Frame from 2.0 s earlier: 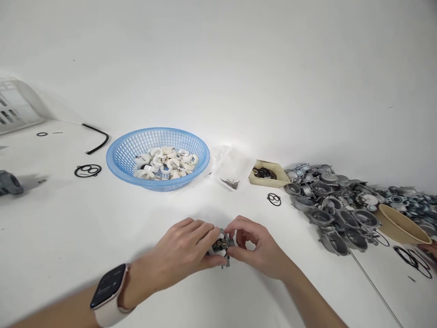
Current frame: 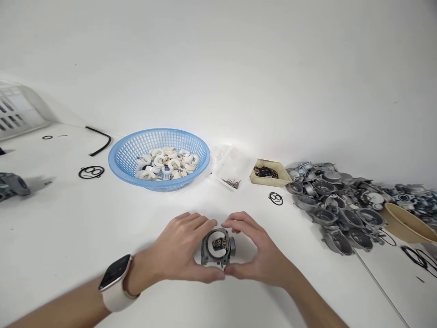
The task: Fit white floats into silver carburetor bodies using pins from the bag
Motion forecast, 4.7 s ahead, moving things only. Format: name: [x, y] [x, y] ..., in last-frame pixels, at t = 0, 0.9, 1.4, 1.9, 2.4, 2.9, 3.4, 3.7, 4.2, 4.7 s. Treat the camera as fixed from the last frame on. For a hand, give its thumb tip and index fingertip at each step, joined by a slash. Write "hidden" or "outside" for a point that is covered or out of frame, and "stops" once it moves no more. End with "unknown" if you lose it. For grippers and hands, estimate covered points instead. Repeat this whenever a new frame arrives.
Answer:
silver carburetor body with white float: [218, 248] hidden hidden hidden [409, 280] stops
silver carburetor body: [12, 186] outside outside [44, 278] [216, 248] [210, 250] [210, 250] [204, 254] [216, 244] [218, 249]

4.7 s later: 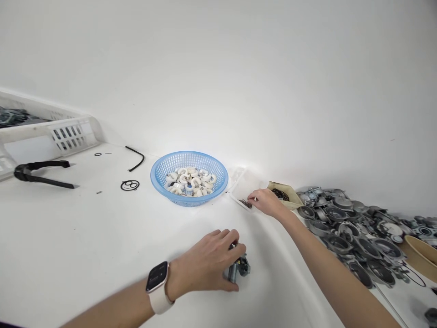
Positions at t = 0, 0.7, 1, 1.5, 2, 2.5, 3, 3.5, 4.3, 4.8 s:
silver carburetor body: [238, 265] [232, 272] [233, 271] [229, 259] stops
white plastic float: hidden hidden hidden hidden hidden hidden hidden hidden [235, 243] [236, 255]
small metal pin: hidden [251, 203] [257, 234] [246, 249] [257, 238] [253, 245] [257, 242] [253, 246] [255, 242] [248, 247]
left hand: [234, 293]/[237, 257] [245, 280]/[228, 263] [243, 279]/[227, 260] [235, 281]/[226, 249] [233, 274]/[242, 238] [239, 266]/[243, 233] [204, 177]/[202, 172] [208, 186]/[207, 180] [239, 233]/[237, 240] [239, 241]/[239, 248]
right hand: [247, 203]/[247, 197] [253, 202]/[250, 207] [260, 235]/[253, 237] [250, 249]/[245, 254] [262, 234]/[257, 240] [254, 236]/[253, 245] [257, 235]/[258, 244] [254, 240]/[256, 250] [257, 237]/[257, 247] [249, 241]/[247, 249]

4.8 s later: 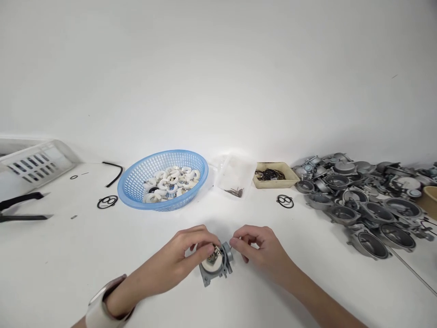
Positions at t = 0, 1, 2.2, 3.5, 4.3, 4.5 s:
left hand: [213, 244]/[219, 251] [214, 265]/[219, 246] [213, 265]/[219, 249] [221, 270]/[220, 248] stops
right hand: [229, 239]/[231, 249] [225, 241]/[227, 250] [223, 240]/[229, 252] [227, 249]/[215, 243] [225, 266]/[221, 257] [224, 264]/[221, 255]

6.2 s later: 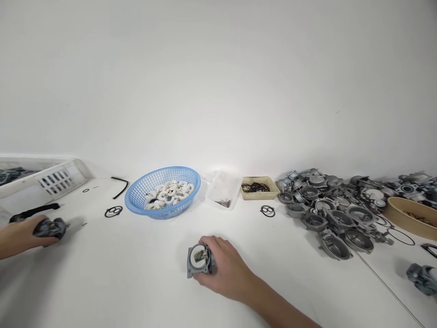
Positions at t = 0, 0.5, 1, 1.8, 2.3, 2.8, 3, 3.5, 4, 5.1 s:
silver carburetor body: [201, 260] [215, 255] [333, 290] [411, 298] [406, 274] [324, 250] stops
silver carburetor body: hidden [145, 252] [193, 246] [191, 248] [191, 247] [194, 249] [194, 253] [201, 258] [201, 263] [216, 255]
white plastic float: [199, 256] [214, 252] [351, 293] outside outside hidden hidden hidden hidden hidden
right hand: [197, 278]/[199, 251] [214, 272]/[212, 250] [355, 313]/[338, 277] outside [436, 284]/outside [379, 256]/[381, 225] [275, 251]/[273, 218] [200, 299]/[206, 230] [204, 283]/[199, 240] [213, 269]/[209, 240]

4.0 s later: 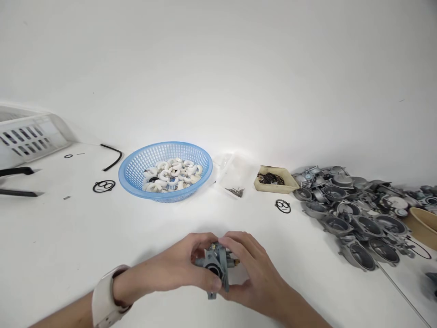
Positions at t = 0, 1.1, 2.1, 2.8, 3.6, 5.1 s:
silver carburetor body: [217, 266] [233, 256] [235, 266] [235, 259] [234, 265] [232, 264]
white plastic float: hidden hidden hidden hidden [184, 172] [230, 261]
left hand: [220, 290]/[224, 260] [216, 277]/[229, 238] [226, 303]/[229, 255] [217, 283]/[224, 254] [219, 294]/[219, 262] [228, 268]/[235, 248]
right hand: [218, 287]/[217, 239] [228, 271]/[227, 238] [263, 237]/[254, 246] [169, 188]/[171, 184] [182, 171]/[188, 173] [242, 251]/[238, 258]

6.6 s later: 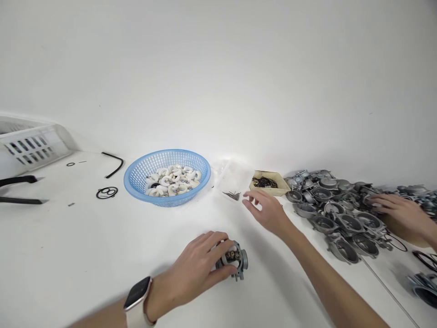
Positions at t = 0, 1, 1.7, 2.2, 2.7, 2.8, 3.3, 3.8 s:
small metal pin: hidden [235, 194] [233, 232] [229, 300] [226, 299] [226, 295] [240, 234] [239, 242]
left hand: [233, 266]/[235, 246] [229, 269]/[234, 247] [226, 289]/[226, 285] [219, 298]/[226, 291] [222, 297]/[226, 286] [221, 290]/[227, 281] [228, 273]/[231, 244] [229, 262]/[233, 244]
right hand: [245, 200]/[243, 199] [234, 193]/[236, 192] [236, 302]/[236, 297] [224, 308]/[230, 299] [236, 279]/[235, 266] [231, 292]/[234, 275] [240, 232]/[242, 231] [238, 241]/[239, 244]

